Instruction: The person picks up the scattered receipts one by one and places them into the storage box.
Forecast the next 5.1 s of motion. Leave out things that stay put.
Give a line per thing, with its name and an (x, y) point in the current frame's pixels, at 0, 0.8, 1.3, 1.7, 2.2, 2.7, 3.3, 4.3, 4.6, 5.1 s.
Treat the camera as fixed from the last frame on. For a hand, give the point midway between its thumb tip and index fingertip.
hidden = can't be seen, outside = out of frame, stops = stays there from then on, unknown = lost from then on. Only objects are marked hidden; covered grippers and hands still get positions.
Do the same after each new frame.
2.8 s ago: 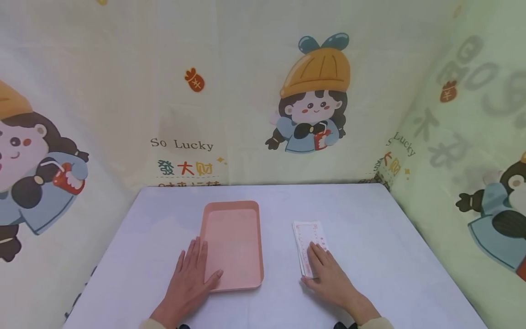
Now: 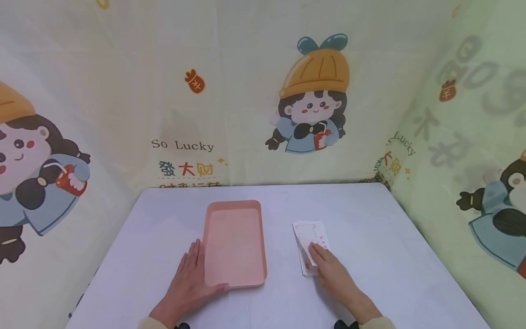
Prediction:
white receipt with red print: (313, 244) (311, 236) (297, 229) (286, 226) (272, 225) (259, 228) (247, 232) (243, 241) stops
right hand: (316, 259) (312, 248) (298, 240) (287, 238) (272, 237) (259, 241) (245, 244) (231, 258) (236, 252) (260, 242)

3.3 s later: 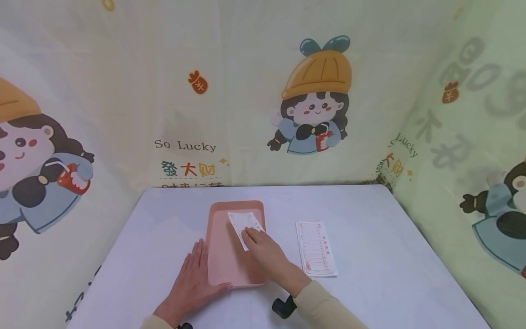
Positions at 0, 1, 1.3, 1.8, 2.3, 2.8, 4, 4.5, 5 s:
right hand: (246, 244) (233, 258) (238, 252) (261, 242) (290, 243) (305, 250) (308, 265) stops

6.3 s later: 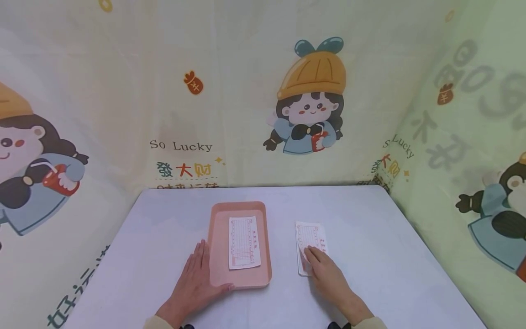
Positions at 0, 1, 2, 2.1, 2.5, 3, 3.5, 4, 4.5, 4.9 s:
white receipt with red print: (313, 246) (311, 246) (304, 234) (302, 232) (288, 227) (268, 225) (252, 230) (247, 239) stops
right hand: (310, 260) (312, 254) (302, 239) (299, 238) (287, 232) (269, 232) (253, 237) (243, 248) (234, 253) (244, 248)

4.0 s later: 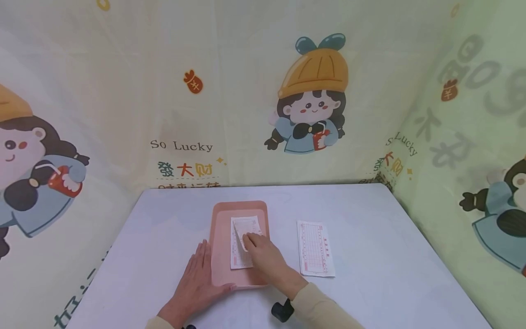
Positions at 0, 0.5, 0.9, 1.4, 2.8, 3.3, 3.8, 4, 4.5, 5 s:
right hand: (245, 248) (236, 253) (246, 248) (261, 242) (307, 251) (313, 257) (314, 263) (311, 265) (308, 268) (307, 267)

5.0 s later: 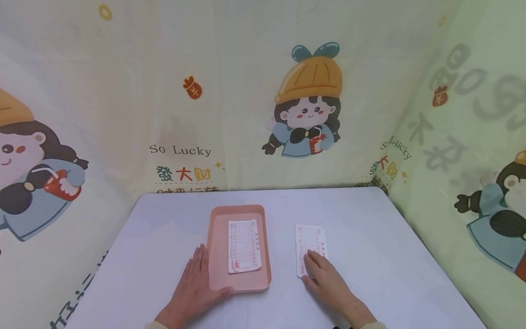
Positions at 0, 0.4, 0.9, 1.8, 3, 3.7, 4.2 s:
white receipt with red print: (312, 250) (313, 250) (313, 250) (312, 249) (313, 245) (310, 241) (306, 236)
right hand: (304, 270) (305, 269) (306, 268) (307, 266) (312, 258) (311, 253) (306, 248)

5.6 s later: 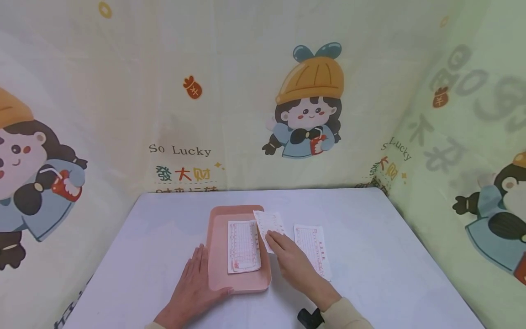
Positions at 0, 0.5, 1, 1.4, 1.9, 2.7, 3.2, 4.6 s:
white receipt with red print: (272, 233) (261, 235) (249, 238) (246, 240) (245, 244) stops
right hand: (271, 246) (258, 251) (248, 254) (244, 255) (238, 259) (245, 252) (256, 248) (293, 253)

